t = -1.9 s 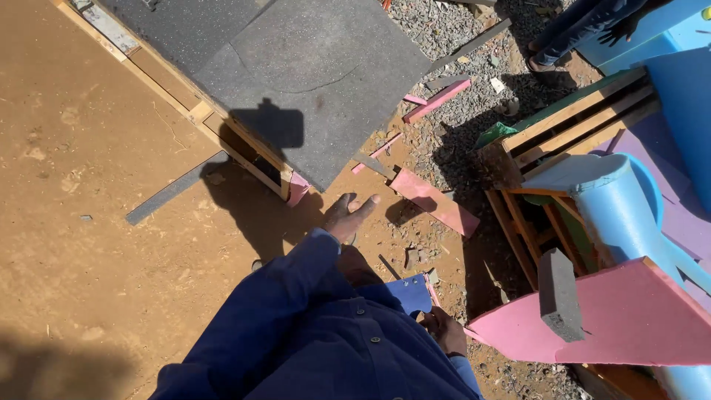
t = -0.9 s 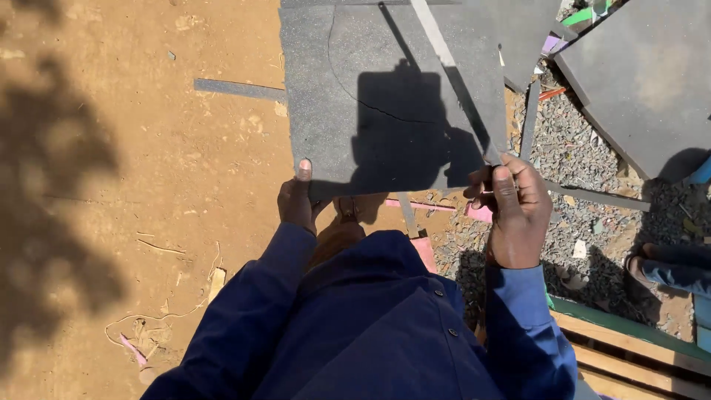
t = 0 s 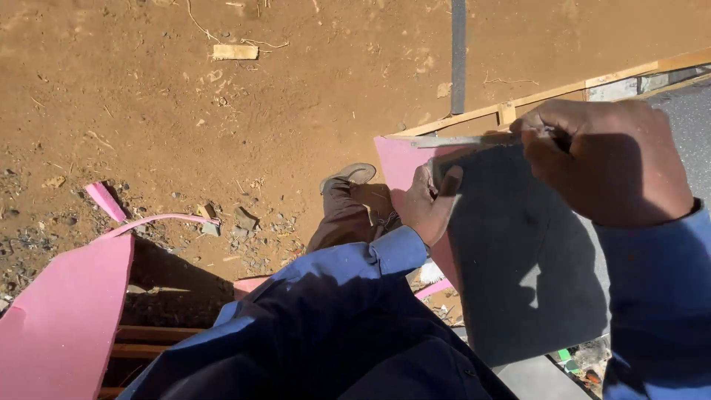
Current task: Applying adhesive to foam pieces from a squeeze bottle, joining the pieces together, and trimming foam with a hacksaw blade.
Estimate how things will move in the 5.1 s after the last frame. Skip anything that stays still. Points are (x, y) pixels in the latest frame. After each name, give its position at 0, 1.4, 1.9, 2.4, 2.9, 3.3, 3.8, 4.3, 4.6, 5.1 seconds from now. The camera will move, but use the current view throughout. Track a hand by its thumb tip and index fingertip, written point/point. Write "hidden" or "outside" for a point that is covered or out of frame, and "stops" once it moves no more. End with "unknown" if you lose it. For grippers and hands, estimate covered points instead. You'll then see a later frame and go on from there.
grey foam sheet with a curved crack: (533, 250) (537, 258) (539, 255) (543, 255) (540, 263) (535, 270) (532, 275) (535, 276) (541, 282) (538, 283)
hacksaw blade: (467, 141) (482, 189) (463, 215) (480, 239) (484, 275) (529, 339) (531, 373) (538, 388) outside outside
left hand: (455, 170)/(444, 173) (461, 171)/(428, 162) (477, 234)/(451, 219) (475, 230)/(447, 215) (477, 229)/(445, 211) (473, 238)/(439, 215) (484, 293)/(465, 280) (485, 290)/(463, 277) (482, 290)/(459, 282) (470, 287)/(442, 261)
right hand: (525, 134)/(548, 167) (501, 193)/(498, 201) (491, 220)/(491, 219) (496, 251)/(494, 247) (501, 287)/(496, 288) (567, 367)/(555, 356) outside outside/(549, 396) (508, 345)/(505, 346) outside

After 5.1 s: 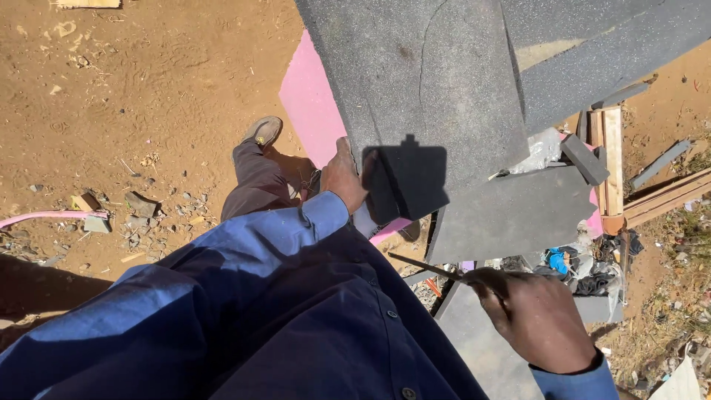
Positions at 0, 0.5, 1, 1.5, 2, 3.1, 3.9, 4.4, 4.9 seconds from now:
grey foam sheet with a curved crack: (422, 83) (438, 93) (476, 84) (478, 90) (489, 91) (463, 88) (488, 96) (479, 99) (469, 103)
hacksaw blade: (431, 268) (435, 241) (602, 231) (562, 256) (519, 246) (358, 204) (387, 200) (401, 191) (430, 190)
grey foam offcut strip: (342, 100) (171, 111) hidden hidden hidden hidden hidden hidden hidden
left hand: (378, 160)/(349, 147) (246, 128)/(204, 145) (462, 182)/(478, 134) (462, 194)/(506, 138) (453, 189)/(507, 138) (381, 198)/(393, 180) (385, 199)/(392, 187) (377, 197)/(388, 187) (371, 196)/(382, 190)
right hand: (492, 291)/(476, 272) (543, 302)/(511, 272) (559, 295)/(549, 271) (514, 294)/(506, 280) (496, 285)/(490, 266) (324, 233)/(332, 220) (383, 215)/(382, 199) (404, 207)/(394, 194) (422, 203)/(420, 189)

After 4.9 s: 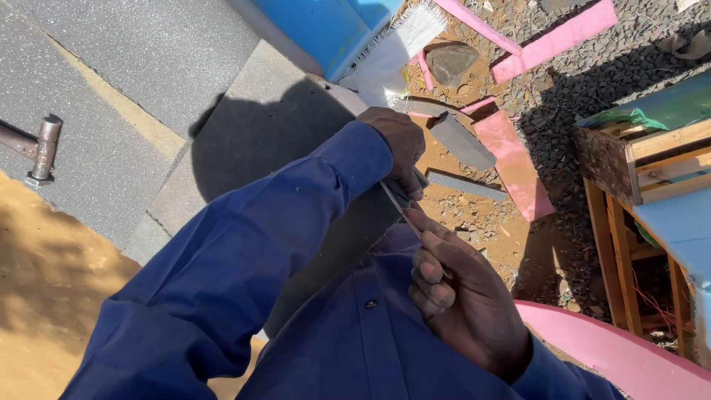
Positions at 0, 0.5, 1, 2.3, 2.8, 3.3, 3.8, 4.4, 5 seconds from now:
grey foam sheet with a curved crack: (267, 150) (305, 226) (291, 210) (265, 205) (260, 210) (248, 224) (209, 236) (223, 256) (233, 238)
hacksaw blade: (401, 210) (380, 198) (354, 172) (291, 117) (249, 88) (208, 89) (511, 90) (71, 115) (99, 77)
grey foam offcut strip: hidden hidden hidden hidden (380, 125) (369, 72) outside hidden hidden
left hand: (418, 199)/(403, 172) (412, 184)/(392, 158) (368, 152)/(340, 119) (313, 99)/(320, 88) (318, 87)/(322, 77) (329, 63)/(321, 44) (441, 102)/(358, 20) (186, 212)/(133, 198) (196, 184)/(158, 176)
right hand: (425, 241)/(402, 213) (411, 222)/(390, 198) (374, 188)/(364, 171) (303, 129)/(305, 122) (262, 98)/(265, 96) (216, 107)/(221, 106) (486, 111)/(480, 76) (154, 135)/(182, 116) (153, 100)/(204, 108)

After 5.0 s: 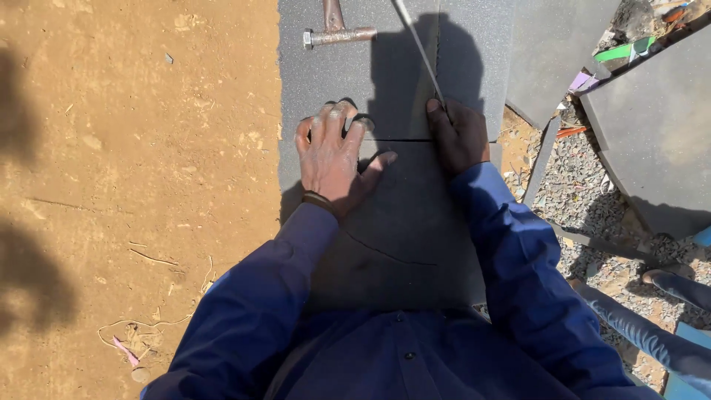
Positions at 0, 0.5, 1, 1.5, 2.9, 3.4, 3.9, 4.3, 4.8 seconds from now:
hacksaw blade: (421, 50) (539, 103) (487, 102) (381, 117) (410, 177) (174, 112) (168, 31) outside outside
left hand: (396, 162)/(374, 130) (439, 158)/(428, 132) (435, 147)/(418, 133) (389, 212)/(356, 147) (371, 272)/(337, 223) (207, 200)/(225, 180) (131, 116)/(168, 101) outside outside
right hand: (434, 97)/(441, 129) (484, 166)/(507, 174) (473, 152)/(493, 161) (428, 167)/(455, 154) (417, 254)/(432, 248) (212, 223)/(233, 218) (137, 173)/(156, 169) (240, 6)/(242, 14) outside

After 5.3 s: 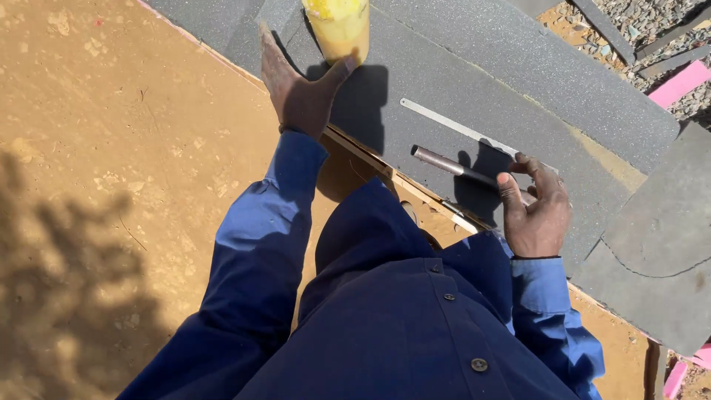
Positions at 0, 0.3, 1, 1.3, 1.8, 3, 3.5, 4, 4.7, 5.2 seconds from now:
grey foam sheet with a curved crack: (655, 239) (655, 239) (655, 239) outside outside stops
yellow adhesive squeeze bottle: (339, 24) (332, 6) (675, 281) outside outside outside outside outside outside outside
left hand: (353, 62)/(262, 31) (368, 35)/outside (710, 305)/outside outside (703, 240)/(702, 188) (706, 237)/outside (690, 231)/(708, 191) (661, 241)/(685, 199) (651, 237)/(684, 201) (636, 239)/(674, 201)
right hand: (502, 175)/(518, 161) (502, 193)/(517, 177) outside/(640, 234) outside outside outside outside outside outside outside

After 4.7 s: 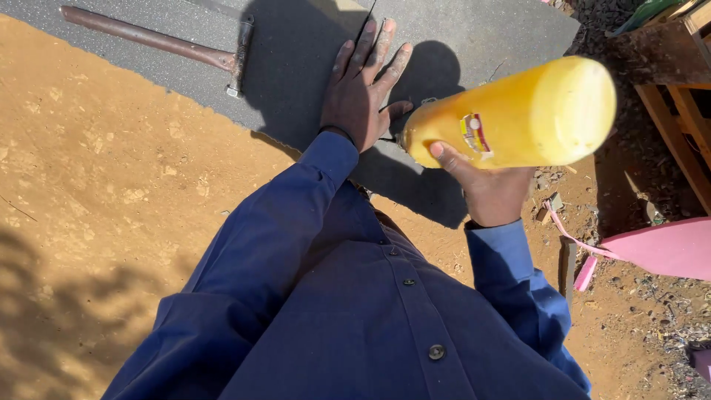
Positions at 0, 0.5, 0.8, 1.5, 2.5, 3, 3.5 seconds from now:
yellow adhesive squeeze bottle: (511, 117) (477, 114) (450, 120) (493, 105) (440, 116) (440, 109) (497, 92)
left hand: (406, 102)/(410, 43) (387, 105)/(399, 45) (390, 106)/(397, 47) (378, 100)/(394, 48) (377, 75)/(395, 48) (391, 58)/(397, 30) unknown
right hand: (445, 142)/(494, 105) (412, 145)/(446, 114) (401, 144)/(440, 109) (405, 144)/(447, 98) (377, 147)/(399, 115) (380, 141)/(404, 102) (477, 95)/(474, 70)

